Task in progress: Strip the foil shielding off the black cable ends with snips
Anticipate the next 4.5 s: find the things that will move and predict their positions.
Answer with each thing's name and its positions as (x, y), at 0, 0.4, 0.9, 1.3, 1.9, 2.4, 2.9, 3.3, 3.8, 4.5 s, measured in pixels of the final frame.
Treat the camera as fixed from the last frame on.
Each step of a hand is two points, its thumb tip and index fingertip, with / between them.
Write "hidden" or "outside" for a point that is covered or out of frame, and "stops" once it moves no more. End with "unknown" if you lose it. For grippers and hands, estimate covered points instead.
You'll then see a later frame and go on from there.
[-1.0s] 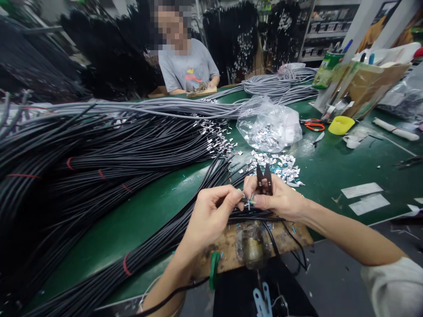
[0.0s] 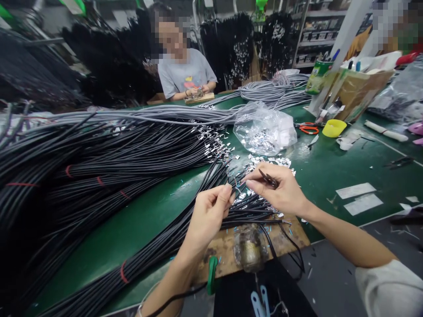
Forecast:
dark metal snips: (269, 180) (265, 177) (262, 179) (263, 180) (265, 200) (266, 190) (265, 190) (256, 206) (296, 153) hidden
black cable: (231, 188) (235, 194) (234, 194) (235, 194) (232, 191) (233, 190) (233, 191) (233, 193) (238, 195) hidden
left hand: (233, 184)/(227, 208) (241, 193)/(241, 199) (241, 193)/(241, 197) (240, 193)/(240, 198) (239, 188)/(237, 200) (239, 193)/(238, 197) (238, 191)/(238, 199) (236, 188)/(238, 201) (240, 193)/(239, 192) (239, 183)/(239, 179)
right hand: (247, 183)/(243, 184) (247, 186)/(247, 187) (248, 183)/(246, 186) (248, 184)/(246, 187) (249, 196)/(241, 191) (248, 190)/(243, 186) (247, 191)/(242, 187) (249, 199)/(243, 199) (279, 149)/(267, 151) (264, 195)/(255, 202)

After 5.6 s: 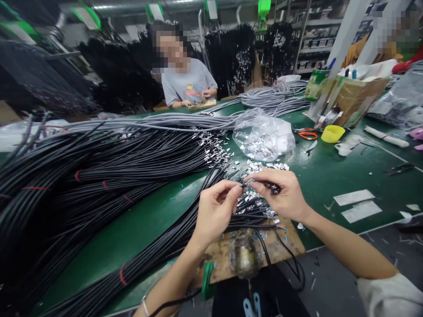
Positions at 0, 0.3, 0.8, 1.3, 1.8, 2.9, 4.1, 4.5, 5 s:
dark metal snips: (271, 187) (271, 186) (265, 188) (269, 193) (274, 178) (274, 184) (270, 189) (267, 193) (268, 191)
black cable: (238, 186) (237, 187) (231, 186) (233, 194) (241, 192) (239, 189) (230, 191) stops
left hand: (242, 186)/(244, 190) (244, 189)/(244, 188) (232, 184)/(237, 191) (235, 187)/(240, 204) (238, 198)/(246, 193) (244, 190)/(249, 195) (236, 192)/(233, 196) (232, 194)/(230, 198) (233, 194)/(232, 193)
right hand: (253, 186)/(244, 183) (252, 186)/(244, 185) (247, 190)/(239, 181) (248, 190)/(240, 186) (251, 188)/(251, 191) (252, 181)/(249, 181) (249, 191)/(241, 176) (244, 191)/(233, 188) (247, 187)/(238, 182)

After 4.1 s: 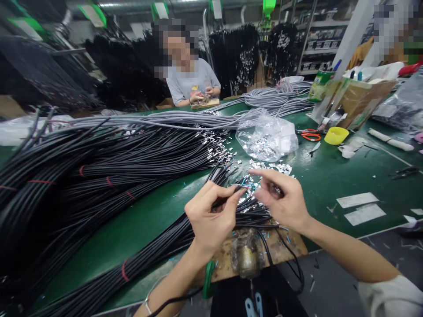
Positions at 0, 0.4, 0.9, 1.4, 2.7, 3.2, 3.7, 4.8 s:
dark metal snips: (276, 189) (272, 193) (272, 191) (273, 191) (283, 165) (282, 199) (282, 179) (271, 185)
black cable: (234, 190) (233, 192) (234, 191) (232, 195) (244, 191) (243, 189) (240, 189) (231, 188)
left hand: (240, 191)/(237, 196) (236, 193)/(235, 197) (237, 194)/(236, 192) (238, 187)/(234, 211) (245, 189)/(247, 201) (246, 187)/(247, 200) (247, 191)/(248, 194) (235, 191)/(232, 194)
right hand: (254, 191)/(246, 175) (249, 190)/(237, 188) (252, 186)/(242, 182) (251, 189)/(244, 184) (268, 162)/(266, 167) (258, 189)/(251, 187) (256, 182)/(253, 185) (255, 182)/(246, 173)

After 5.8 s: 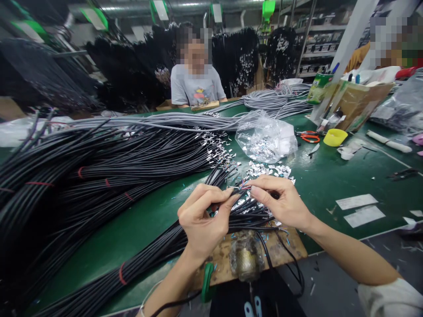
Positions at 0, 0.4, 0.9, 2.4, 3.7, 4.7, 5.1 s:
dark metal snips: (273, 194) (274, 193) (271, 191) (322, 141) (283, 180) (269, 200) (278, 192)
left hand: (234, 194)/(233, 197) (234, 195)/(235, 196) (236, 187)/(236, 208) (238, 191)/(240, 208) (237, 188)/(235, 212) (238, 188)/(239, 200) (242, 193)/(242, 200)
right hand: (249, 191)/(239, 186) (251, 189)/(241, 184) (252, 188)/(244, 184) (286, 150)/(281, 156) (255, 190)/(249, 185) (254, 198)/(248, 197) (256, 188)/(252, 190)

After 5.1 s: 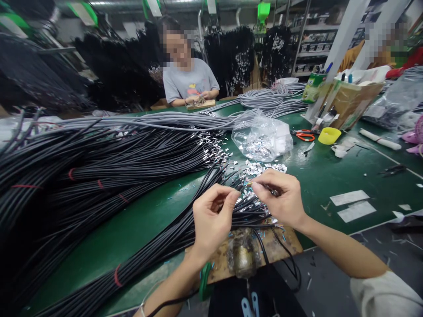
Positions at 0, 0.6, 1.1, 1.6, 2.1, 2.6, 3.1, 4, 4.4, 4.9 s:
dark metal snips: (273, 189) (302, 164) (252, 193) (253, 191) (253, 190) (257, 191) (261, 187) (259, 185) (257, 187) (258, 193)
black cable: hidden hidden hidden (210, 172) (219, 182) (224, 190) (229, 187) (233, 196) (222, 184) (226, 188)
left hand: (238, 191)/(238, 198) (239, 188)/(240, 201) (235, 193)/(237, 193) (215, 174)/(217, 170) (223, 183)/(223, 181) (229, 189)/(227, 193) (232, 190)/(232, 197) (238, 195)/(241, 197) (226, 182)/(228, 194) (232, 185)/(232, 195)
right hand: (252, 186)/(248, 188) (273, 161)/(274, 171) (260, 193)/(248, 194) (260, 203)/(256, 210) (241, 191)/(236, 183) (242, 187)/(233, 184) (242, 184)/(236, 183) (243, 192)/(246, 198) (244, 183)/(239, 177) (240, 188)/(231, 188)

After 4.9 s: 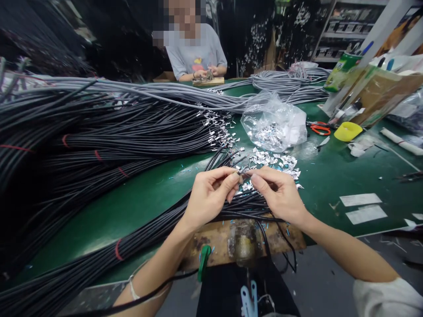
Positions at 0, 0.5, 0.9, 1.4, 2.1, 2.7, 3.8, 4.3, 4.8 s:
dark metal snips: (271, 185) (276, 180) (260, 191) (272, 175) (272, 177) (281, 185) hidden hidden hidden
black cable: (236, 175) (236, 174) (245, 188) (242, 175) (241, 180) (238, 176) (241, 180) (244, 177) (238, 177)
left hand: (244, 174)/(242, 184) (243, 172)/(239, 189) (254, 187)/(241, 207) (250, 177)/(248, 185) (246, 181)/(244, 185) (249, 180)/(251, 181) (246, 182)/(246, 188) (252, 182)/(254, 180) (248, 181)/(249, 179)
right hand: (252, 178)/(241, 177) (253, 174)/(247, 173) (263, 184)/(251, 186) (259, 173)/(254, 170) (256, 176)/(252, 177) (257, 181)/(256, 185) unknown

